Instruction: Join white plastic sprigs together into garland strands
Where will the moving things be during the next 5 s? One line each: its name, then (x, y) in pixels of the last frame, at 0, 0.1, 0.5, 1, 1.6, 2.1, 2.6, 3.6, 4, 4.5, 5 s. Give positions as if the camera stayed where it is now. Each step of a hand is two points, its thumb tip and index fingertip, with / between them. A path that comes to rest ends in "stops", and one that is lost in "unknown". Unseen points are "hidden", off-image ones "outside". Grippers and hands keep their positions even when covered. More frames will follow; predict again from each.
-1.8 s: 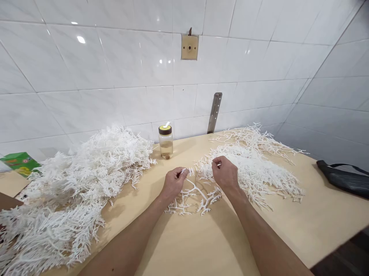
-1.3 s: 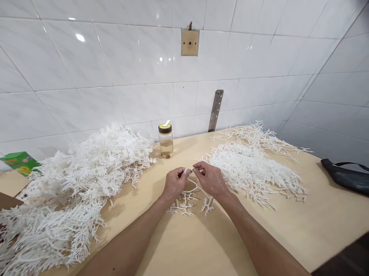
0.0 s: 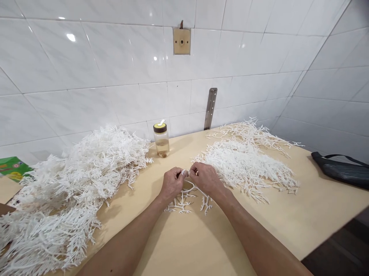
right hand: (193, 171)/(192, 174) (197, 169)/(196, 172) (202, 164)/(198, 163) (193, 172)/(191, 173) (196, 171)/(194, 173) (206, 162)/(202, 162) (191, 171)/(189, 174) (190, 172)/(188, 175) (188, 174)/(187, 177) (196, 170)/(197, 169) (189, 173)/(186, 174)

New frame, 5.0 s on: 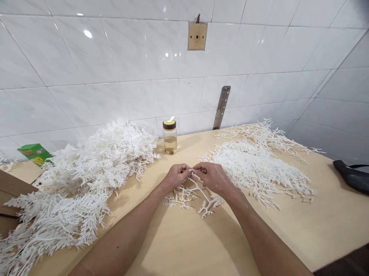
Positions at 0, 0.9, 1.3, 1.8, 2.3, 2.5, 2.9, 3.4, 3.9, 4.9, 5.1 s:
bare white plastic branch frame: (193, 192) (191, 195) (193, 191) (190, 181) (184, 176) (181, 177) (192, 173) (189, 178) hidden hidden hidden
left hand: (194, 171)/(193, 175) (190, 173)/(188, 177) (192, 168)/(190, 172) (182, 159)/(180, 161) (175, 156)/(173, 159) (174, 156)/(174, 160) (177, 158)/(177, 161) (175, 156)/(174, 159) (178, 160)/(178, 161) (131, 148)/(125, 141) (111, 129)/(107, 126)
right hand: (196, 170)/(192, 171) (195, 172)/(193, 175) (221, 160)/(219, 159) (228, 156)/(228, 154) (201, 166)/(199, 171) (183, 179)/(184, 180) (184, 174)/(188, 176) (185, 183)/(188, 186) (226, 143)/(228, 139) (176, 170)/(173, 170) (176, 171)/(173, 171)

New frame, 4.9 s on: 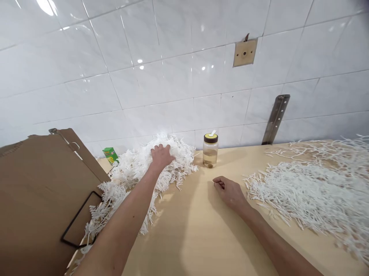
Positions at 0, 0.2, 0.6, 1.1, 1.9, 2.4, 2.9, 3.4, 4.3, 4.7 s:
leafy white plastic sprig: hidden (165, 141) (162, 148) (217, 187) (211, 184) (213, 179) (214, 172) (237, 174) (249, 167) (260, 175)
leafy white plastic sprig: hidden hidden hidden hidden (215, 197) (207, 184) (205, 186) (190, 190) (199, 199) (171, 206)
left hand: (175, 156)/(170, 149) (162, 139)/(159, 137) (164, 134)/(161, 136) (214, 183)/(210, 174) (214, 173)/(207, 170) (202, 183)/(197, 183) (196, 199)/(198, 185) (171, 194)/(176, 186) (211, 199)/(212, 194) (180, 182)/(182, 186)
right hand: (218, 184)/(214, 184) (218, 185)/(214, 185) (216, 185)/(214, 184) (223, 176)/(220, 184) (220, 180)/(220, 184) (222, 176)/(221, 180) (225, 171)/(225, 179) (247, 161)/(246, 166) (268, 157)/(266, 165) (284, 156)/(278, 161)

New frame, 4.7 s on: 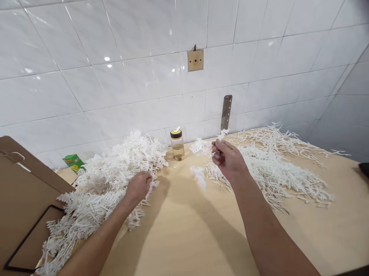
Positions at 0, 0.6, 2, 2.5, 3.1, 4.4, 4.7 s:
leafy white plastic sprig: (205, 159) (191, 191) (190, 195) (189, 193) (190, 194) (192, 200) (192, 200)
leafy white plastic sprig: (141, 202) (148, 195) stops
left hand: (150, 178)/(152, 182) (191, 173)/(193, 168) (191, 169)/(189, 176) (187, 166)/(188, 174) (189, 170)/(187, 173) (190, 171)/(186, 180) (193, 171)/(188, 178)
right hand: (216, 142)/(216, 147) (195, 162)/(190, 164) (201, 169)/(202, 170) (197, 172)/(198, 176) (198, 170)/(202, 174) (197, 173)/(197, 178) (197, 174)/(196, 177)

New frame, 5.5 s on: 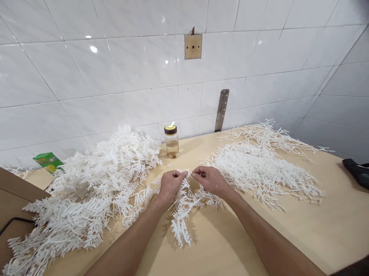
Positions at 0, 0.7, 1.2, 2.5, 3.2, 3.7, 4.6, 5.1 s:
right hand: (193, 174)/(193, 178) (195, 174)/(194, 178) (197, 174)/(196, 177) (194, 170)/(191, 172) (195, 174)/(194, 176) (227, 158)/(229, 159) (193, 172)/(191, 172) (194, 173)/(192, 175)

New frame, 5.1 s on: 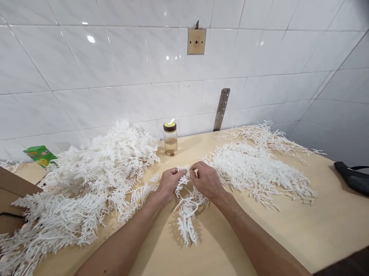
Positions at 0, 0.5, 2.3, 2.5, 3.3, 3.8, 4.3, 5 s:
right hand: (192, 171)/(190, 173) (219, 156)/(220, 157) (204, 165)/(204, 168) (219, 158)/(220, 160) (189, 171)/(190, 177) (190, 174)/(191, 179) (223, 159)/(223, 160) (189, 174)/(188, 177)

